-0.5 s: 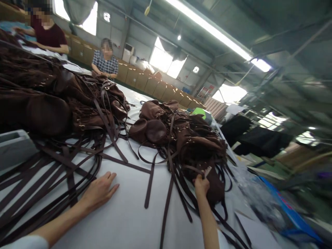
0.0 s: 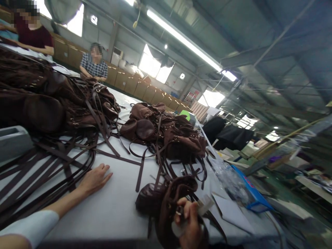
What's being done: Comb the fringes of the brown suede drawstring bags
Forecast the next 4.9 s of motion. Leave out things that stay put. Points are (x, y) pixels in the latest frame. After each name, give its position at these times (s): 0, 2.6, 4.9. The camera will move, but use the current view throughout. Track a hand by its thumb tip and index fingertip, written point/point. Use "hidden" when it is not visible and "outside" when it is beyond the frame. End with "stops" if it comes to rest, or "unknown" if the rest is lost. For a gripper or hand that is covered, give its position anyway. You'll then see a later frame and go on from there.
brown suede fringed drawstring bag: (167, 206) outside outside
small white comb: (204, 205) outside outside
left hand: (112, 171)/(109, 169) outside outside
right hand: (187, 208)/(180, 222) outside outside

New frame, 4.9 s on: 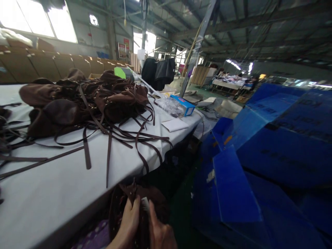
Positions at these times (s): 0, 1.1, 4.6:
brown suede fringed drawstring bag: (141, 211) (146, 206) (123, 210)
small white comb: (146, 205) (208, 209) (184, 198)
left hand: (139, 194)/(139, 191) (131, 201)/(132, 200) (123, 210)/(124, 204)
right hand: (155, 221)/(153, 199) (210, 211)/(207, 206) (190, 205)/(189, 195)

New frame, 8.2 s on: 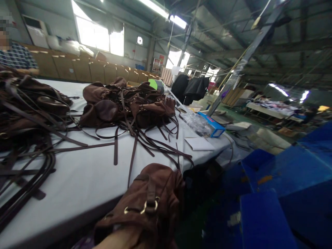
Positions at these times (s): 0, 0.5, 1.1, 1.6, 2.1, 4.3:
brown suede fringed drawstring bag: (148, 204) (148, 235) (139, 227) (140, 223) (139, 223) (138, 217)
small white comb: hidden hidden (158, 207) (208, 230) (150, 203) (215, 227)
left hand: (149, 219)/(149, 223) (150, 213)/(151, 216) (142, 212)/(142, 210) (133, 206)/(134, 204) (137, 201)/(140, 204) (128, 213)/(130, 210)

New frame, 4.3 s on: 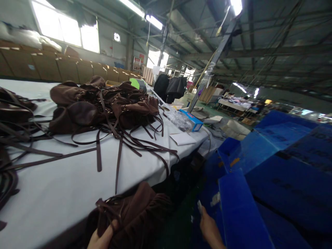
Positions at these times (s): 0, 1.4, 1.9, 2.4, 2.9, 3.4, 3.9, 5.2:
brown suede fringed drawstring bag: (130, 216) hidden hidden hidden (128, 216) (126, 217) (135, 220) (131, 218)
small white comb: (200, 206) (174, 209) (164, 199) (157, 203) (191, 209) (137, 200) (160, 198) (176, 190)
right hand: (202, 211)/(198, 202) (186, 234)/(176, 213) (169, 223)/(168, 203) (165, 223)/(163, 203) (197, 222)/(187, 206) (145, 217)/(142, 203) (177, 212)/(165, 195) (177, 194)/(174, 191)

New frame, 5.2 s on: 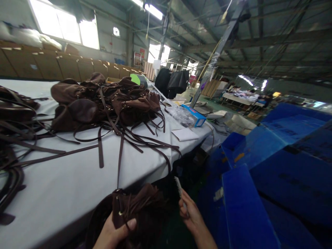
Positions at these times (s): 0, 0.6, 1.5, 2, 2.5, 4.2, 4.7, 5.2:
brown suede fringed drawstring bag: (132, 214) (133, 215) (135, 216) (126, 214) (128, 220) hidden (128, 224) (129, 221)
small white comb: (179, 187) (163, 187) (173, 186) (182, 189) (168, 188) (199, 196) (145, 200) (149, 207)
left hand: (138, 217)/(132, 209) (130, 223)/(125, 196) (131, 211)/(129, 198) (117, 204)/(119, 197) (125, 216)/(126, 205) unknown
right hand: (180, 191)/(176, 188) (177, 209)/(170, 190) (180, 189)/(178, 184) (192, 205)/(183, 192) (186, 206)/(174, 189) (206, 202)/(198, 193) (164, 215)/(151, 199) (170, 225)/(160, 212)

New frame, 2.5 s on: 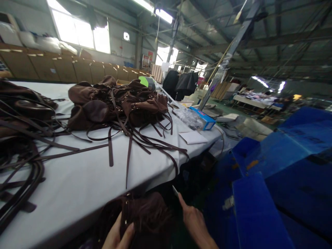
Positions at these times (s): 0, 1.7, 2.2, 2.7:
small white comb: (175, 191) (208, 202) (153, 202) (157, 209)
right hand: (194, 211)/(182, 193) (215, 210)/(206, 199) (172, 218)/(159, 201) (178, 229)/(168, 215)

